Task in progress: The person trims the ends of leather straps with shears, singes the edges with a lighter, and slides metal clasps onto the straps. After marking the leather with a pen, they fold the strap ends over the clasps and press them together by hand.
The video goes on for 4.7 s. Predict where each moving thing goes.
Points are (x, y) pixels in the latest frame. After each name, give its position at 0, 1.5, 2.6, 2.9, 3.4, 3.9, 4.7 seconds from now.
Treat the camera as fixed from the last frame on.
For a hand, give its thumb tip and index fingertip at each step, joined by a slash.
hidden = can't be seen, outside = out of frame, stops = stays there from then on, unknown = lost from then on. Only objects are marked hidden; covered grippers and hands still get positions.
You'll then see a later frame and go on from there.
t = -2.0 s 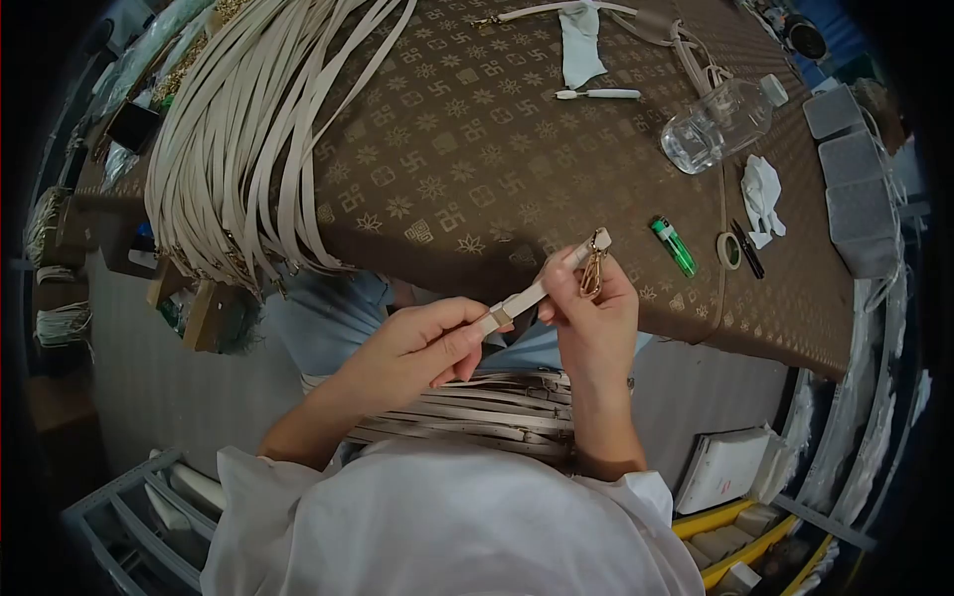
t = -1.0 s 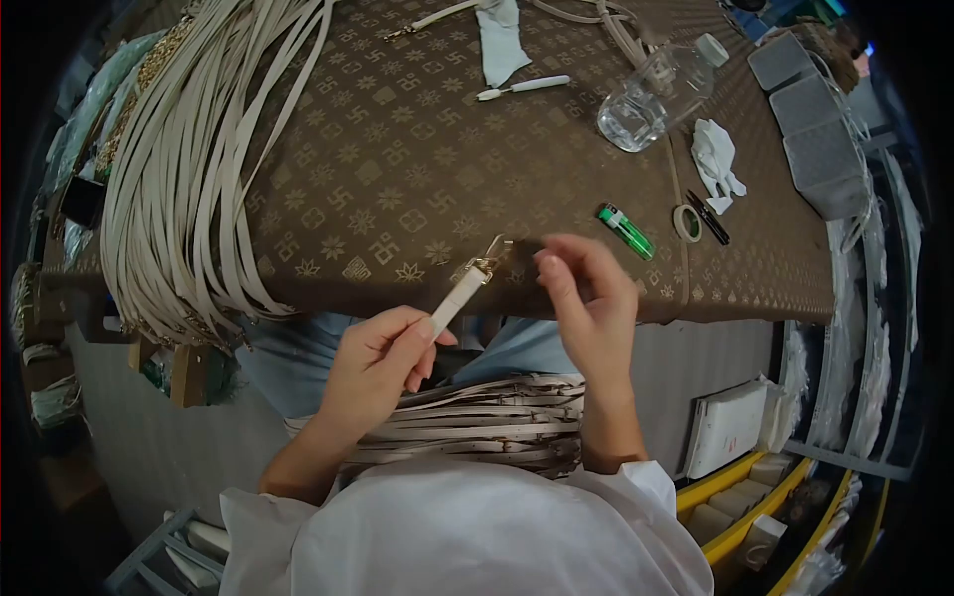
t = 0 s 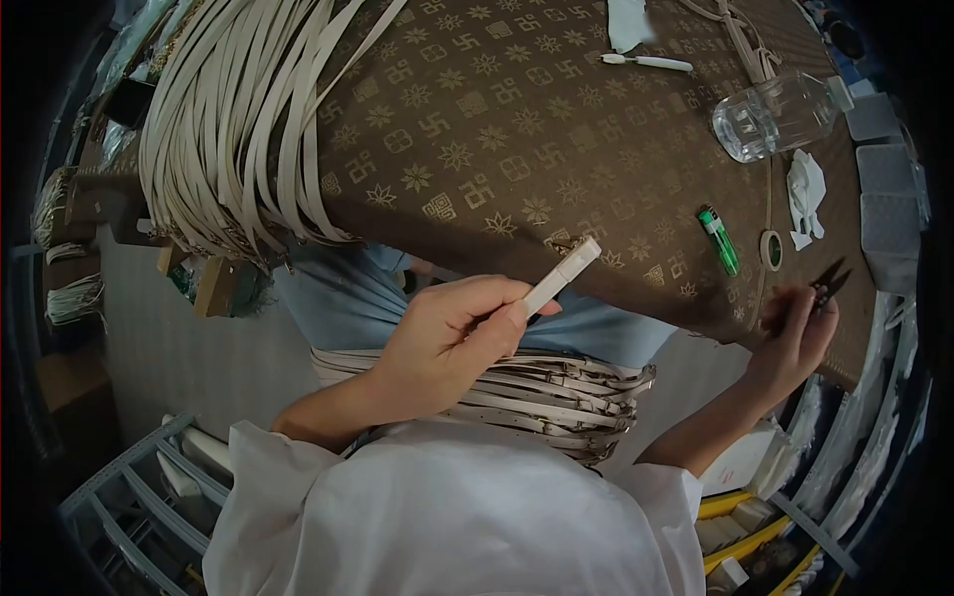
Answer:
beige leather strap with gold clasp: (552, 283) (552, 319) (562, 291) (559, 289) (562, 289) (568, 296) (653, 384)
black thread snips: (824, 289) (618, 322) (685, 318) (597, 325) (581, 324) (619, 320) (802, 408)
left hand: (524, 316)/(547, 318) (530, 341)/(550, 314) (529, 328)/(548, 313) (521, 330)/(544, 310) (526, 332)/(541, 316) (528, 337)/(552, 318) (531, 383)/(536, 383)
right hand: (805, 293)/(801, 278) (570, 305)/(586, 301) (665, 319)/(638, 296) (591, 339)/(611, 297) (569, 344)/(591, 306) (605, 338)/(612, 302) (766, 375)/(759, 387)

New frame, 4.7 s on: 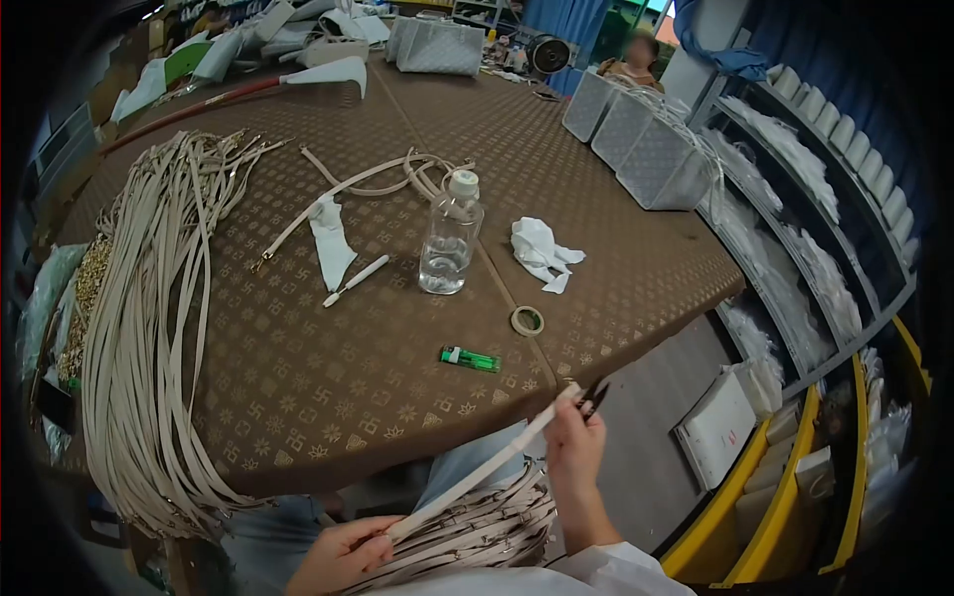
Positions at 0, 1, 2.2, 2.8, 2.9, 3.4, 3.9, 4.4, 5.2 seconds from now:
beige leather strap with gold clasp: (470, 481) (410, 532) hidden hidden hidden hidden hidden hidden hidden
black thread snips: (592, 401) hidden hidden (439, 487) (439, 485) (444, 484) (437, 483) (445, 483) (380, 434)
left hand: (392, 529)/(402, 528) (350, 554)/(350, 545) (166, 424)/(129, 399) (149, 425)/(114, 373) (140, 427)/(111, 376) (153, 407)/(124, 360) (174, 347)/(158, 309) (168, 341)/(162, 330) (270, 419)/(268, 376)
right hand: (562, 405)/(565, 416) (438, 517)/(444, 511) (448, 509)/(449, 502) (444, 497)/(441, 488) (445, 495)/(442, 488) (448, 490)/(446, 485) (440, 492)/(441, 485) (449, 493)/(446, 484) (357, 453)/(343, 467)

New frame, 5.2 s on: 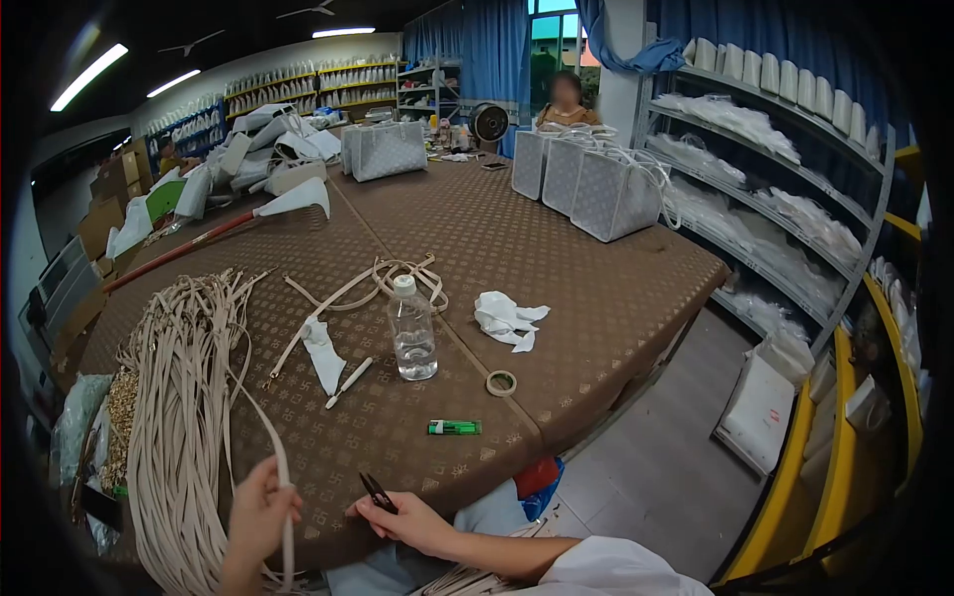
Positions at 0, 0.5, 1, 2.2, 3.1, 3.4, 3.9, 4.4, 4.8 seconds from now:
beige leather strap with gold clasp: (279, 451) (309, 506) (323, 546) (313, 516) (320, 535) (323, 538) (339, 507) (371, 492) (384, 495)
black thread snips: (379, 496) (392, 545) hidden (414, 547) (433, 523) (435, 522) (413, 537) (399, 517) (406, 520)
left hand: (288, 492)/(283, 461) (288, 480)/(284, 471) (242, 507)/(246, 492) (374, 544)/(382, 543) (361, 543)/(368, 532) (362, 545)/(367, 532) (393, 560)/(394, 562) (394, 571)/(405, 561) (396, 565)/(408, 565)
right hand: (361, 513)/(354, 527) (371, 558)/(382, 566) (416, 576)/(432, 576) (401, 554)/(402, 546) (410, 536)/(417, 542) (413, 535)/(421, 541) (389, 542)/(394, 539) (380, 530)/(396, 541) (388, 534)/(403, 544)

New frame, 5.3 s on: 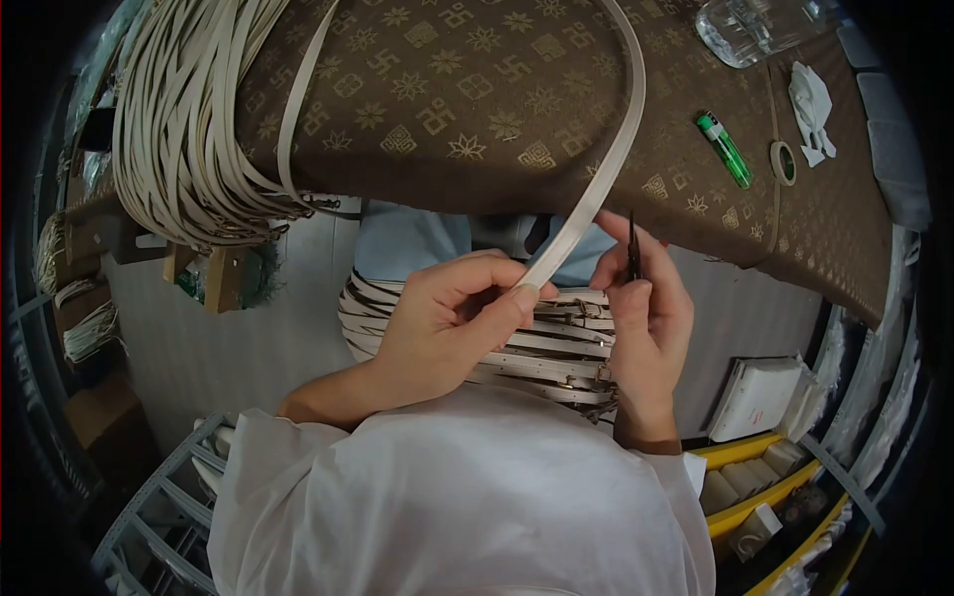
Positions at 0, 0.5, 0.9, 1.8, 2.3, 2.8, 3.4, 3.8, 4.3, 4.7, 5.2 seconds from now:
beige leather strap with gold clasp: (608, 174) (609, 162) (611, 156) (575, 176) (415, 149) (483, 239) (553, 276) (544, 263) (548, 239) (561, 284) (558, 272)
black thread snips: (634, 253) (579, 305) (568, 300) (653, 113) (473, 285) (521, 93) (625, 182) (585, 211) (576, 222) (603, 234) (621, 285)
left hand: (529, 300)/(548, 292) (522, 299)/(549, 287) (526, 300)/(547, 290) (413, 351)/(415, 348) (323, 31)/(412, 39) (464, 249)/(500, 227) (516, 327)/(540, 317) (507, 283)/(521, 305) (517, 265)/(536, 275) (546, 291)/(567, 294) (521, 317)/(559, 296)
right hand: (612, 270)/(602, 244) (574, 323)/(599, 276) (569, 318)/(588, 276) (605, 105)/(587, 133) (423, 330)/(421, 338) (497, 99)/(456, 117) (623, 167)/(584, 154) (568, 233)/(553, 237) (573, 255)/(559, 256) (600, 237)/(575, 255) (621, 299)/(619, 257)

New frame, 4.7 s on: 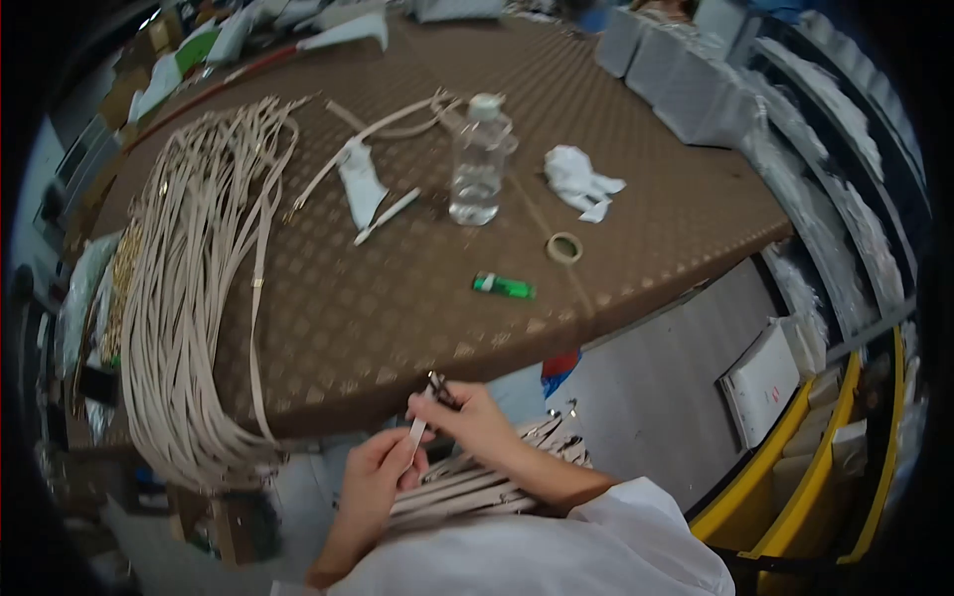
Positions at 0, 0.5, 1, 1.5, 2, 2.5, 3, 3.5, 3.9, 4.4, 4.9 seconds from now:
beige leather strap with gold clasp: (416, 434) (410, 428) (413, 425) (415, 426) (418, 430) (424, 441) (422, 447) (427, 449) (360, 413) stops
black thread snips: (444, 395) (470, 417) (442, 450) (443, 452) (474, 409) (470, 408) (472, 409) (485, 415) (444, 351) (448, 304) (448, 304)
green lighter: (504, 286) (504, 286) (504, 286) (504, 286) (504, 286) (504, 286) (504, 286) (504, 286) (504, 286) (505, 275) (391, 411)
left hand: (409, 440)/(427, 438) (401, 459)/(418, 440) (402, 457)/(419, 439) (405, 460)/(419, 441) (406, 455)/(428, 444) (414, 456)/(435, 453) (413, 465)/(436, 452) (410, 463)/(435, 456) (354, 432)/(373, 405) (352, 427)/(364, 403) (359, 430)/(362, 403)
right hand: (416, 400)/(416, 415) (450, 424)/(442, 403) (442, 460)/(430, 430) (442, 461)/(430, 431) (456, 420)/(447, 411) (431, 420)/(425, 432) (431, 420)/(427, 433) (435, 424)/(438, 437) (433, 369)/(435, 341) (503, 285)/(504, 276) (386, 390)/(394, 420)

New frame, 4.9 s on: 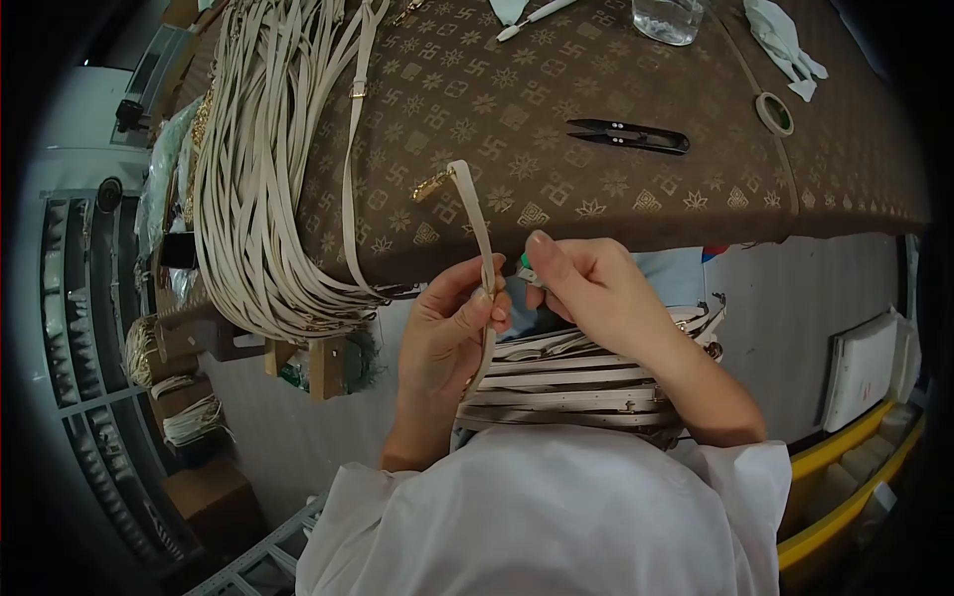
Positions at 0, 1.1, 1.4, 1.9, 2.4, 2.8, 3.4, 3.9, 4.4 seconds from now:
beige leather strap with gold clasp: (487, 268) (487, 270) (507, 291) (532, 287) (563, 279) (572, 297) (585, 297) (609, 321) (525, 394)
green lighter: (532, 273) (533, 252) (585, 258) (592, 241) (634, 243) (641, 246) (658, 246) (732, 251) (745, 188)
left hand: (480, 299)/(492, 256) (473, 304)/(493, 260) (480, 315)/(519, 283) (522, 322)/(524, 279) (528, 304)/(561, 317) (538, 327)/(576, 319) (542, 331)/(574, 326) (557, 357)/(577, 356) (475, 426)/(487, 424)
right hand: (534, 245)/(535, 288) (536, 225)/(545, 284) (544, 262)/(544, 262) (553, 242)/(545, 238) (590, 250)/(578, 229) (607, 240)/(595, 231) (652, 233)/(619, 238) (714, 239)/(700, 238) (817, 240)/(806, 237)

